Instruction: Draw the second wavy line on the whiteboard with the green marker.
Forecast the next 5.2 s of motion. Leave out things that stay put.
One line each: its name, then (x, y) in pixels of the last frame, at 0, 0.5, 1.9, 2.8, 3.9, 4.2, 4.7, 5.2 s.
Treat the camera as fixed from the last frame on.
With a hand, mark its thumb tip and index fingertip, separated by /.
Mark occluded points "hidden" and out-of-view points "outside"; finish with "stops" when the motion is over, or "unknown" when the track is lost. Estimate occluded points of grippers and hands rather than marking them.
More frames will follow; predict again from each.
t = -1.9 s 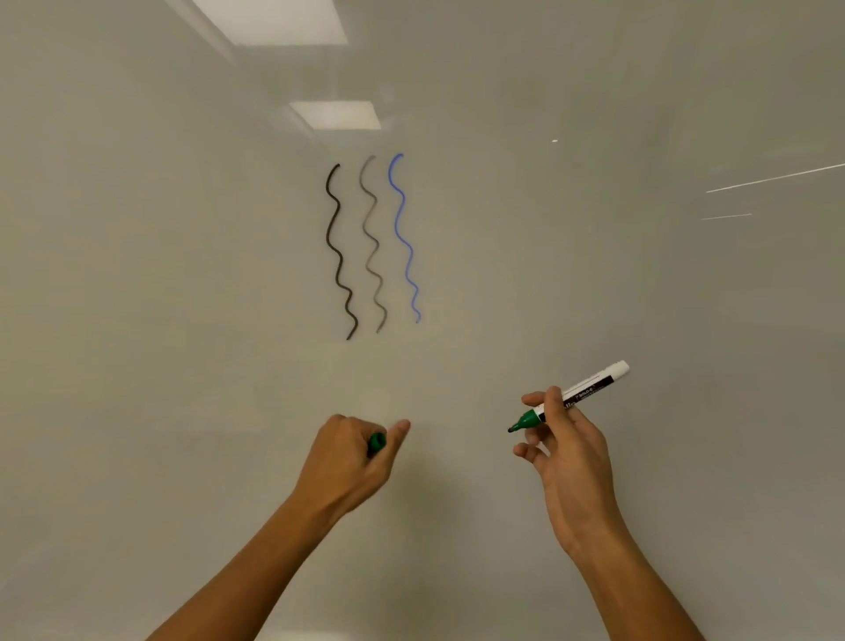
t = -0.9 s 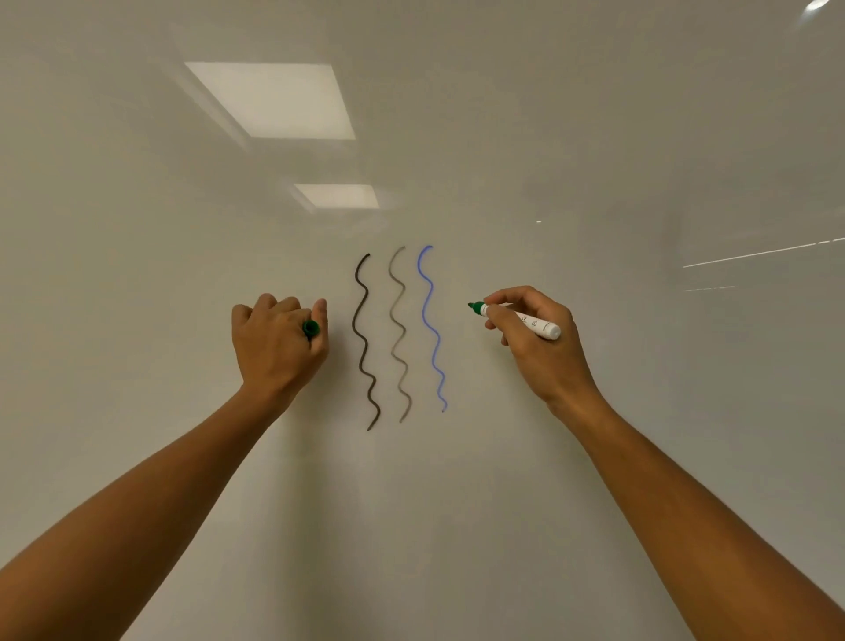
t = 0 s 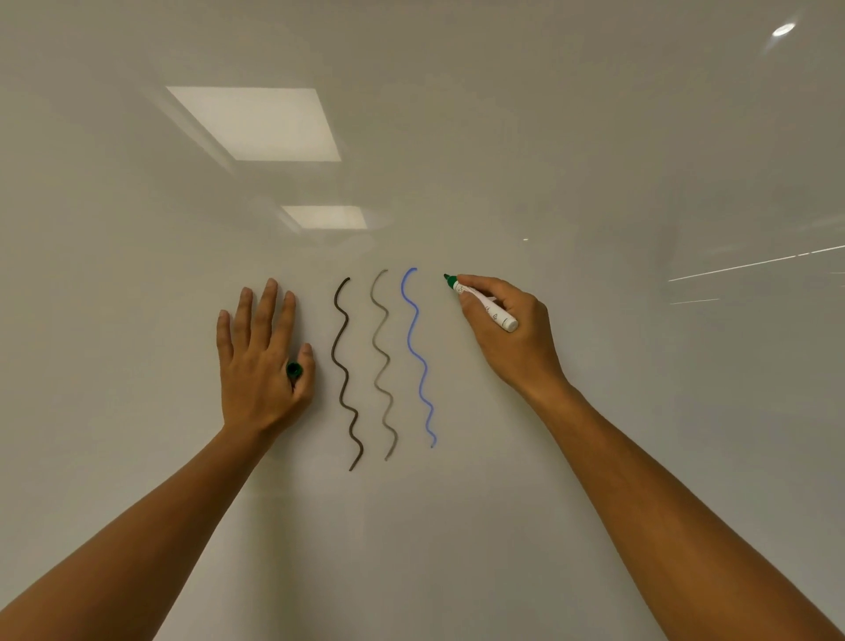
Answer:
green marker: (482, 303) (485, 388) (559, 585) outside outside outside outside outside
green marker cap: (294, 371) (294, 371) (300, 602) outside outside outside outside outside
left hand: (305, 345)/(283, 294) (304, 347)/(282, 296) (341, 556)/(361, 574) outside outside outside outside outside
right hand: (467, 297)/(461, 282) (472, 382)/(466, 363) (539, 584)/(540, 573) outside outside outside outside outside

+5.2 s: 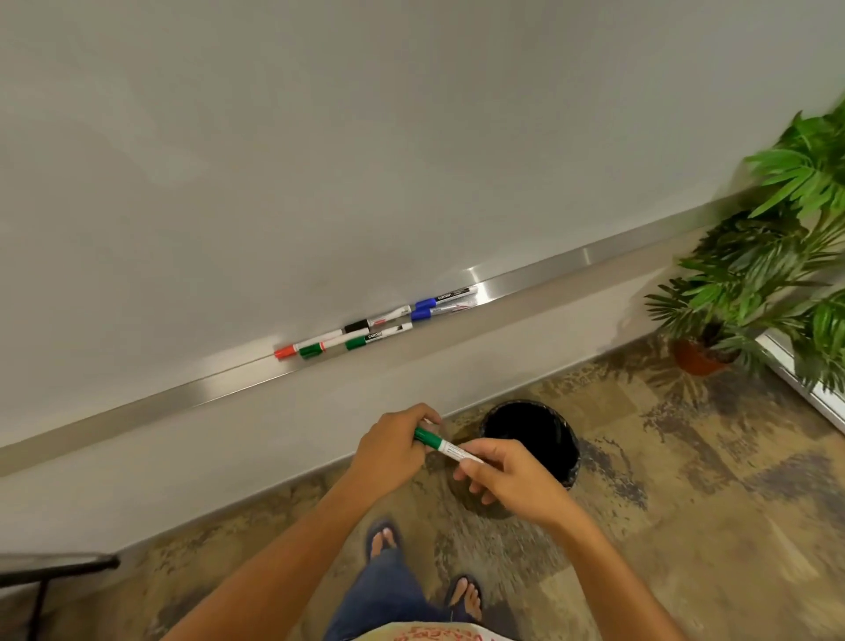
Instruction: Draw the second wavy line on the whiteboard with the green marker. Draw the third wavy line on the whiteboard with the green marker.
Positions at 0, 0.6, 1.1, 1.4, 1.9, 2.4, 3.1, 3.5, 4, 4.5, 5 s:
green marker: (456, 452) (544, 454) (573, 447) (558, 440) (545, 433) (531, 398) hidden hidden hidden hidden hidden
green marker cap: (426, 437) (537, 424) (572, 420) (564, 417) (560, 418) (547, 397) hidden hidden hidden hidden hidden
left hand: (421, 444)/(444, 427) (472, 431)/(480, 436) (493, 427)/(500, 433) (497, 418)/(501, 423) (499, 421)/(501, 424) (473, 422)/(477, 422) (466, 405)/(470, 405) (437, 391)/(442, 389) (373, 376)/(375, 373) (338, 382)/(339, 378) (286, 381)/(287, 378)
right hand: (463, 464)/(452, 461) (543, 460)/(546, 463) (565, 446)/(574, 455) (550, 439)/(555, 447) (539, 433)/(540, 440) (536, 413)/(535, 417) (524, 417)/(520, 421) (503, 380)/(499, 384) (439, 353)/(436, 354) (397, 359)/(392, 356) (354, 346)/(348, 342)

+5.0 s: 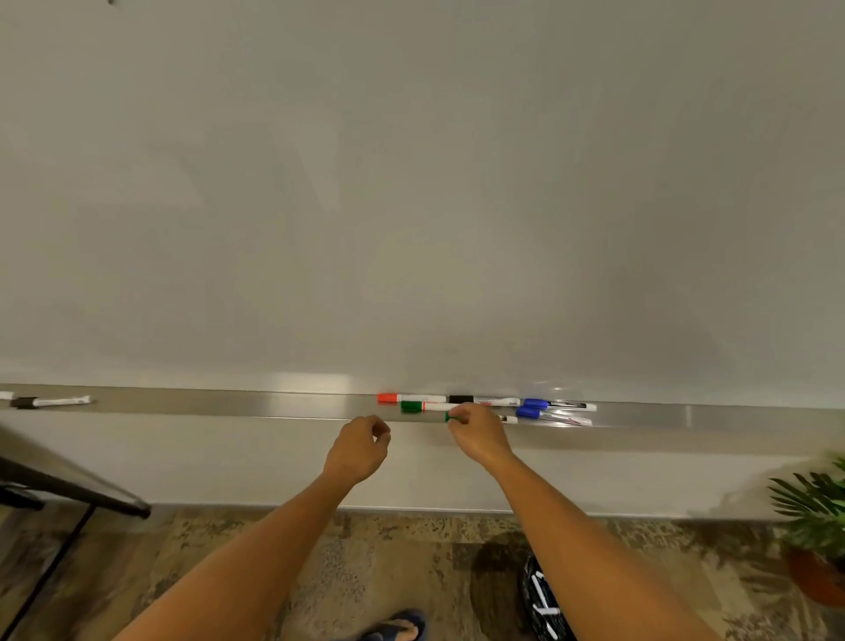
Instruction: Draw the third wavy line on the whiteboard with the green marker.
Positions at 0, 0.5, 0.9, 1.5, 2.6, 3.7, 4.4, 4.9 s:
green marker: (483, 418) (478, 417) (477, 420) (438, 434) (460, 454) (311, 250) outside outside
green marker cap: (450, 416) (454, 417) (452, 418) (413, 426) (363, 439) (138, 174) outside outside
left hand: (384, 430)/(385, 427) (370, 428)/(372, 425) (365, 426)/(368, 424) (412, 425)/(409, 415) (370, 436)/(361, 442) (148, 141)/(107, 72) outside outside
right hand: (457, 421)/(451, 413) (462, 425)/(467, 410) (467, 425)/(464, 412) (429, 437)/(416, 420) (442, 448)/(427, 436) (307, 250)/(302, 214) outside outside

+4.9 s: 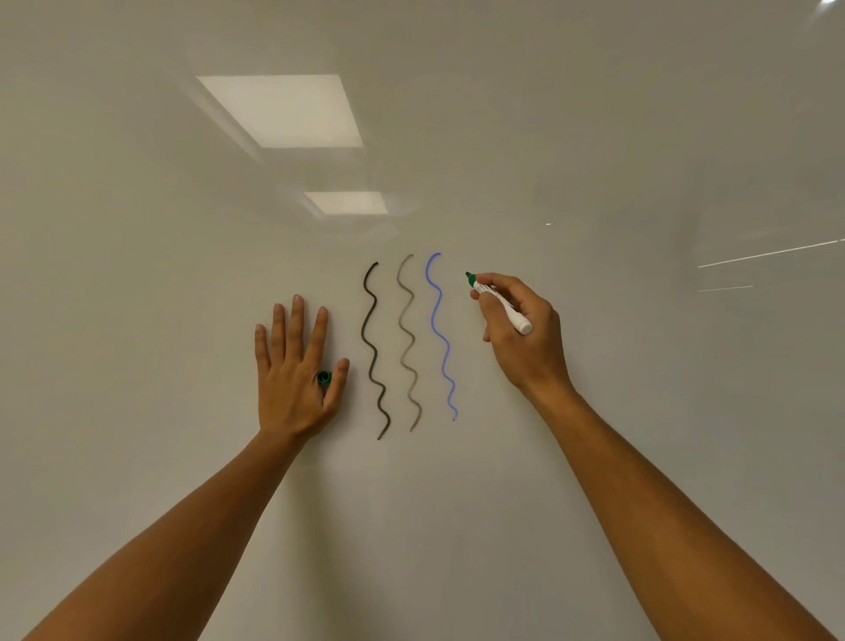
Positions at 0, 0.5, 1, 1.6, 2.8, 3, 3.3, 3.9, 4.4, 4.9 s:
green marker: (500, 304) (497, 294) (506, 370) (518, 434) outside outside outside outside outside outside
green marker cap: (323, 379) (322, 380) (320, 383) (320, 384) (334, 582) outside outside outside outside outside
left hand: (342, 359)/(317, 310) (340, 360)/(316, 311) (340, 363)/(316, 314) (337, 365)/(315, 316) (363, 553)/(362, 564) (396, 624)/outside outside outside outside outside
right hand: (489, 294)/(480, 284) (485, 292)/(478, 277) (498, 367)/(489, 346) (507, 429)/(501, 404) (520, 631)/(505, 613) outside outside outside outside outside

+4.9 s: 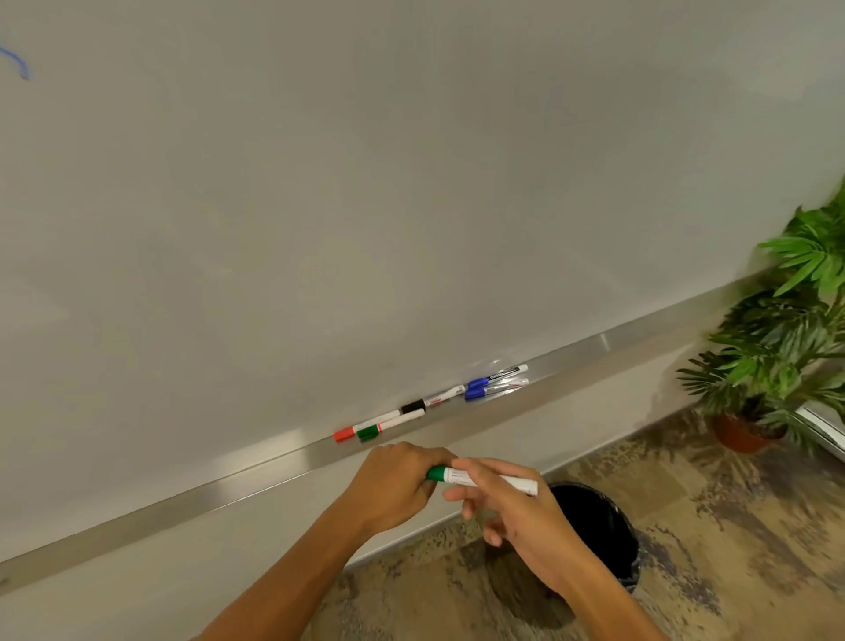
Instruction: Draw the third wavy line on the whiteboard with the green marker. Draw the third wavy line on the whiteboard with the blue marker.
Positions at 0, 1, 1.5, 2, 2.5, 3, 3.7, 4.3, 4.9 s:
green marker: (485, 481) (600, 498) (612, 517) (604, 503) hidden hidden hidden hidden hidden
green marker cap: (436, 473) (585, 467) (610, 489) (606, 484) hidden hidden hidden hidden hidden
blue marker: (498, 389) (498, 389) (498, 389) (498, 389) (498, 389) (498, 389) (498, 389) (486, 395) (477, 404)
blue marker cap: (474, 394) (474, 394) (474, 394) (474, 394) (474, 394) (474, 394) (474, 394) (471, 399) (462, 408)
left hand: (441, 468)/(464, 460) (515, 476)/(507, 437) (557, 496)/(549, 465) (560, 491)/(557, 473) (547, 494)/(544, 480) (542, 469)/(537, 455) (496, 414)/(492, 406) (468, 420)/(465, 412) (458, 429)/(452, 419)
right hand: (474, 467)/(456, 465) (591, 513)/(586, 502) (604, 516)/(600, 522) (594, 505)/(595, 518) (605, 522)/(612, 524) (584, 490)/(577, 498) (497, 389)/(492, 381) (490, 396)/(480, 387) (477, 406)/(467, 400)

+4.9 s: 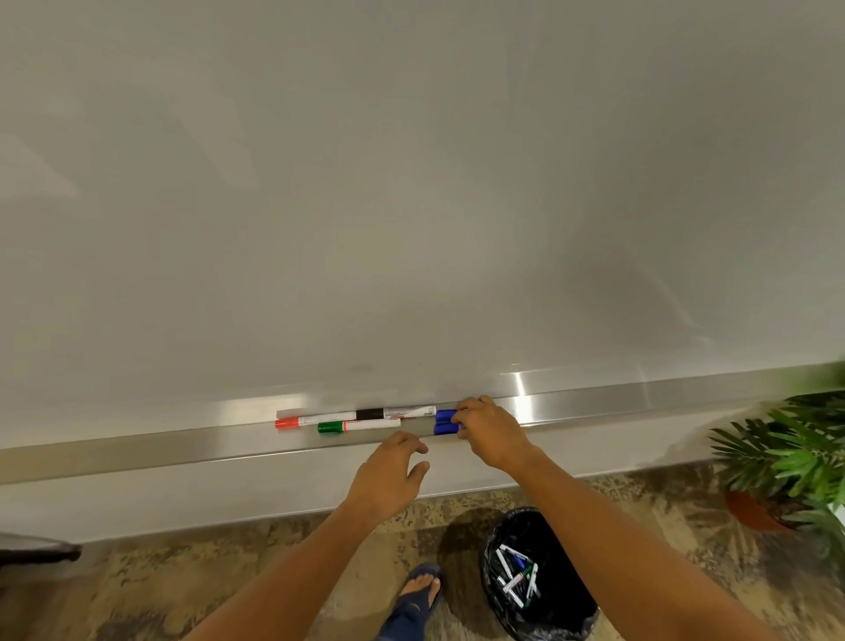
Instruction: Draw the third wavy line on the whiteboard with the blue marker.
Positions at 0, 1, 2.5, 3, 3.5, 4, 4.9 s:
blue marker: (463, 428) (421, 432) (313, 501) (225, 463) (126, 388) outside hidden
blue marker cap: (445, 428) (400, 433) (267, 491) (96, 430) outside outside outside
left hand: (428, 460)/(427, 443) (394, 470)/(392, 453) (277, 475)/(279, 488) (112, 422)/(122, 428) outside outside unknown
right hand: (462, 430)/(455, 417) (416, 437)/(407, 421) (278, 503)/(282, 493) (198, 455)/(200, 409) (114, 383)/(92, 334) (14, 232)/outside unknown

